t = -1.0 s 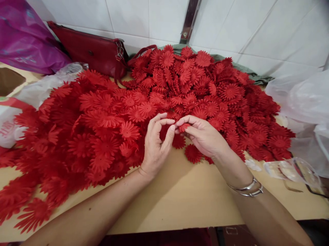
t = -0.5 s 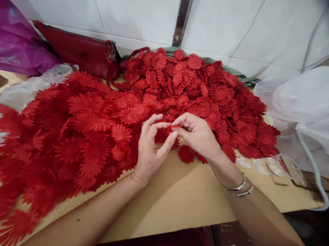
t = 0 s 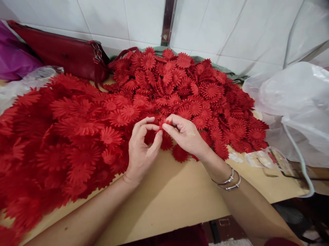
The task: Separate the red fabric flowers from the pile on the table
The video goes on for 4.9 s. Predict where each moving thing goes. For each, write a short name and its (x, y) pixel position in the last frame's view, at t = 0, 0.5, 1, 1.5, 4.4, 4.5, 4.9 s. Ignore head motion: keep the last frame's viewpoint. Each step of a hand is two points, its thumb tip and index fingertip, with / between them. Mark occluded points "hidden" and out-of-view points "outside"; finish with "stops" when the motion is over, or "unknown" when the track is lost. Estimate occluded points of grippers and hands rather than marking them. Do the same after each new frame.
small red fabric flower: (162, 126) (205, 107) hidden hidden hidden hidden hidden
round red fabric flower: (180, 153) (180, 153) (180, 153) (187, 126) hidden hidden hidden
layered red fabric flower: hidden hidden hidden hidden (143, 129) (144, 126) (156, 122)
left hand: (161, 132)/(159, 130) (138, 133)/(125, 118) (169, 148)/(177, 143) (158, 142)/(168, 133) (148, 133)/(152, 129) (147, 130)/(150, 126) (158, 120)/(154, 116)
right hand: (162, 125)/(166, 131) (196, 102)/(196, 107) (182, 139)/(188, 132) (181, 123)/(183, 122) unknown

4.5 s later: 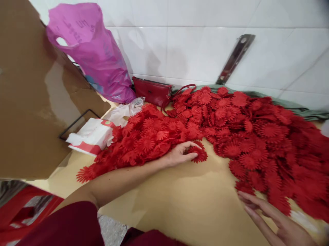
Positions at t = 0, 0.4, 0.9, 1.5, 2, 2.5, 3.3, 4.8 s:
layered red fabric flower: (198, 152) (208, 151) (220, 158) (226, 162) (219, 158) (219, 161) (220, 159) (223, 157)
small white tissue wad: (303, 220) (303, 220) (300, 215) (251, 169) (219, 161) (225, 162) (223, 162) (239, 159)
left hand: (202, 156)/(201, 152) (212, 150)/(206, 144) (226, 160)/(219, 152) (222, 156)/(228, 154) (219, 160)/(225, 155) (221, 161)/(226, 156) (222, 162)/(225, 156) (223, 156)/(223, 157)
right hand: (245, 209)/(239, 197) (303, 237)/(289, 224) (316, 231)/(308, 213) (262, 178)/(251, 167) (224, 165)/(217, 160) (228, 164)/(222, 158) (226, 164)/(219, 162) (236, 165)/(230, 155)

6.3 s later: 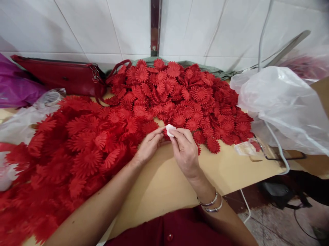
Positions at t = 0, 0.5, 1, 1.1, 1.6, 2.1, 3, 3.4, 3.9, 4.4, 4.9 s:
layered red fabric flower: (166, 134) (166, 130) (169, 133) (171, 134) (170, 135) (170, 134) (171, 131) (169, 134) (170, 131) (170, 129) (169, 131)
small white tissue wad: (170, 130) (213, 138) (217, 143) (218, 144) (222, 149) stops
left hand: (165, 135)/(171, 127) (165, 130)/(167, 127) (169, 135)/(170, 133) (171, 137)/(173, 132) (172, 136)/(165, 133) (172, 136)/(169, 134) (173, 135)/(168, 130) (171, 134)/(167, 134) (170, 133)/(168, 128) (167, 129)/(171, 130) (169, 132)/(173, 129)
right hand: (171, 137)/(164, 130) (213, 143)/(210, 138) (200, 140)/(199, 133) (186, 139)/(185, 129) (171, 142)/(169, 125) (171, 134)/(168, 134) (171, 134)/(170, 126) (169, 135)/(167, 132) (170, 134)/(170, 124) (171, 133)/(173, 125) (170, 136)/(170, 129)

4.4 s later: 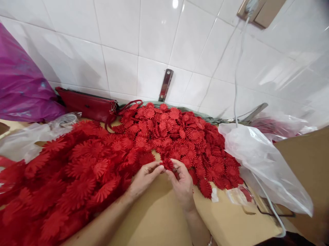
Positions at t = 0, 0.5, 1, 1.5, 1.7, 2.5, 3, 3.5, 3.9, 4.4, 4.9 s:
layered red fabric flower: (168, 165) (166, 167) (168, 167) (165, 168) (165, 171) (166, 170) (163, 169) (165, 170) (166, 169) (168, 177) (166, 172)
left hand: (165, 165)/(168, 166) (166, 168)/(169, 165) (166, 168)/(170, 166) (165, 166)/(164, 170) (165, 170)/(164, 172) (165, 168)/(165, 165) (164, 167)/(158, 168) (165, 170)/(162, 168) (165, 169)/(161, 167) (168, 173)/(163, 174) (166, 171)/(168, 171)
right hand: (168, 169)/(170, 161) (166, 171)/(167, 165) (167, 172)/(169, 161) (165, 173)/(166, 159) (165, 175)/(163, 163) (163, 174)/(164, 163) (160, 176)/(163, 160) (167, 172)/(166, 166) (164, 177)/(169, 159) (158, 189)/(163, 165) (167, 175)/(167, 173)

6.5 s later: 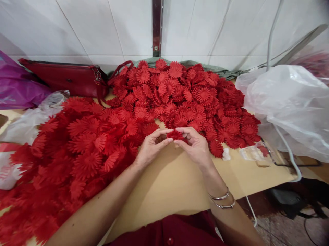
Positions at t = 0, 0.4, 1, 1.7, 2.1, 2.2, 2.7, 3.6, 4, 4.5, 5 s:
left hand: (174, 139)/(173, 132) (172, 137)/(171, 131) (173, 138)/(171, 130) (174, 140)/(174, 134) (173, 139)/(171, 134) (175, 141)/(173, 134) (170, 135)/(167, 132) (172, 135)/(168, 138) (177, 140)/(173, 137) (173, 138)/(168, 135) (174, 139)/(170, 134)
right hand: (174, 141)/(176, 130) (173, 143)/(178, 127) (176, 139)/(179, 138) (175, 140)/(176, 137) (175, 138)/(175, 138) (176, 137)/(176, 137) (174, 141)/(175, 127) (183, 132)/(179, 130) (178, 135)/(176, 134) (175, 138)/(173, 131) (178, 136)/(176, 136)

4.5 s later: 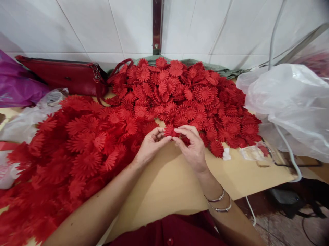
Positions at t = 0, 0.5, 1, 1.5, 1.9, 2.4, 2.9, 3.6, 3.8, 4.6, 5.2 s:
layered red fabric flower: (171, 131) (174, 132) (174, 135) (176, 137) (172, 135) (171, 135) (172, 135) (175, 137) (176, 137) (167, 130) (169, 130)
thin red fabric flower: hidden hidden hidden hidden hidden hidden hidden hidden hidden (185, 126) (184, 134)
left hand: (173, 137)/(168, 134) (174, 139)/(170, 134) (175, 138)/(170, 138) (177, 140)/(173, 140) (175, 139)/(170, 139) (172, 137)/(169, 138) (175, 139)/(171, 140) (177, 139)/(173, 140) (176, 138)/(173, 141) (163, 130)/(161, 123) (171, 134)/(172, 130)
right hand: (175, 137)/(173, 131) (178, 135)/(176, 136) (180, 134)/(177, 138) (181, 134)/(179, 138) (176, 137)/(176, 139) (181, 133)/(177, 134) (178, 136)/(176, 138) (179, 135)/(178, 140) (181, 133)/(180, 137) (197, 124)/(190, 125) (182, 133)/(184, 131)

